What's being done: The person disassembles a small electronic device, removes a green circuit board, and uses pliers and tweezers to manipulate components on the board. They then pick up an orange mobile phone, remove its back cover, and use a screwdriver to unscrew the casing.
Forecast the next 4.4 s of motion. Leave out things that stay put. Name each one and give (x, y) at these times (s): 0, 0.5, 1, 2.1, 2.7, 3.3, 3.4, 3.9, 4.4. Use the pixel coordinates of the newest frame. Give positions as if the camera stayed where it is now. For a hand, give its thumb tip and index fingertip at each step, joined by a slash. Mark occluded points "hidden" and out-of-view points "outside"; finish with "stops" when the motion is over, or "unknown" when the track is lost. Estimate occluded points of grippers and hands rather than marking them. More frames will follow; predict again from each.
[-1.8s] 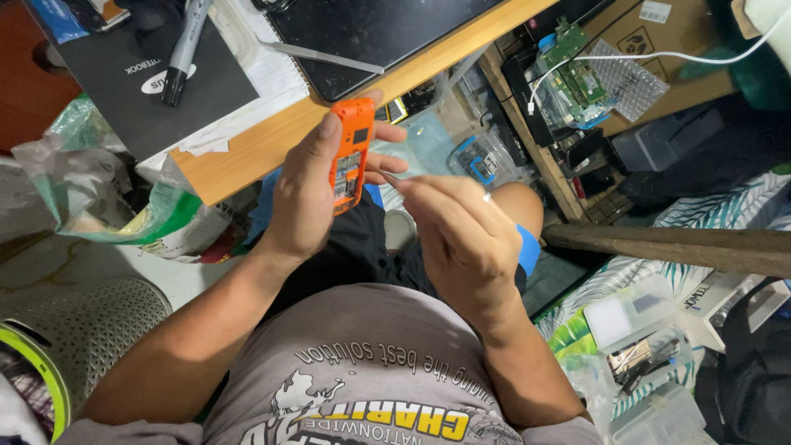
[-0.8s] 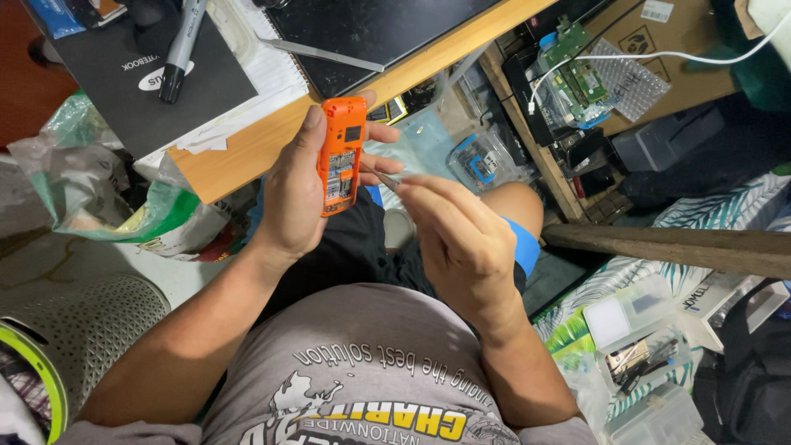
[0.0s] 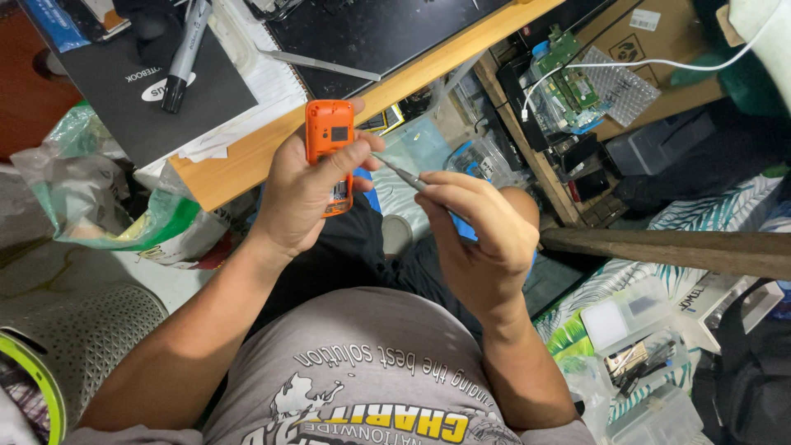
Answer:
orange mobile phone: (329, 153) (341, 23) hidden (346, 125) (357, 132) (357, 136) (357, 138) (357, 140) (361, 135)
small silver screwdriver: (421, 187) (445, 180) (435, 187) (379, 210) (396, 218) (383, 213) (392, 215) stops
left hand: (350, 138)/(361, 107) (364, 43)/(349, 13) unknown
right hand: (426, 196)/(431, 189) (441, 186)/(444, 174) (431, 192)/(435, 183) (388, 219)/(390, 214) (395, 221)/(399, 210) (392, 226)/(391, 212) (390, 223)/(397, 204) stops

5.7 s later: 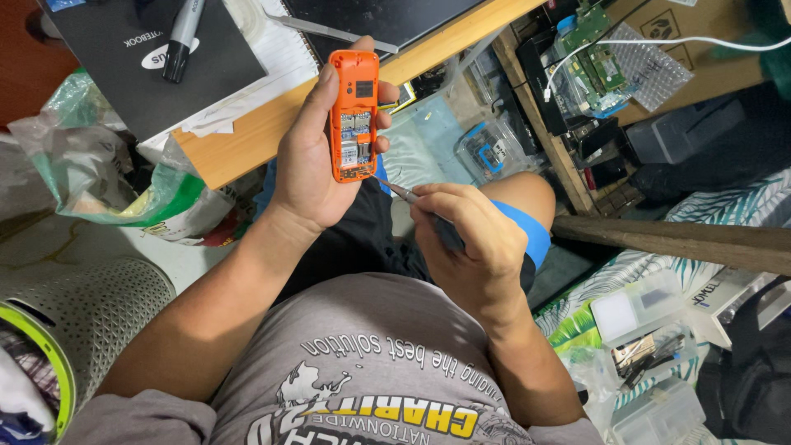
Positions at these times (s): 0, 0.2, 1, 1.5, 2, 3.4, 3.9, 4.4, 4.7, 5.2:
orange mobile phone: (355, 116) (354, 117) (358, 122) (358, 121) (358, 120) (350, 143) outside outside (367, 23) (385, 88)
small silver screwdriver: (415, 200) (415, 200) (421, 202) (421, 203) (416, 201) (445, 184) (465, 178) (432, 178) (451, 169) (427, 188)
left hand: (323, 72)/(367, 43) (324, 73)/(368, 44) (329, 82)/(372, 53) (328, 81)/(373, 53) (330, 80)/(372, 51) (370, 136)/(379, 105) outside outside outside (363, 36)/(411, 24)
right hand: (417, 208)/(422, 202) (419, 210)/(421, 202) (409, 211)/(418, 196) (412, 215)/(417, 190) (416, 214)/(416, 193) (450, 197)/(454, 187) (444, 171)/(446, 165) (426, 177)/(428, 171) (451, 179)/(455, 170) (426, 197)/(432, 187)

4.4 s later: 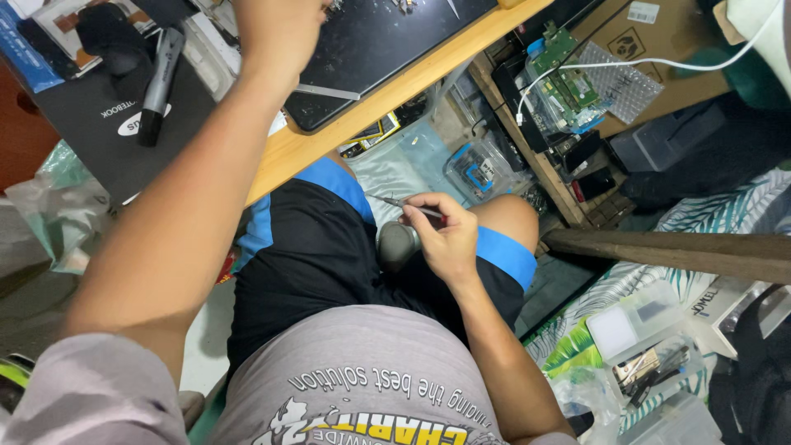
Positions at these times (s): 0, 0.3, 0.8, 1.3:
orange mobile phone: (316, 53) (329, 78) (350, 135) (342, 138)
small silver screwdriver: (414, 208) (421, 205) (394, 228) (406, 226)
left hand: outside (293, 29)/(347, 25) (322, 94)/(370, 75) (316, 98)/(362, 79)
right hand: (408, 208)/(410, 201) (423, 214)/(424, 206) (395, 235)/(397, 228) (412, 236)/(411, 227)

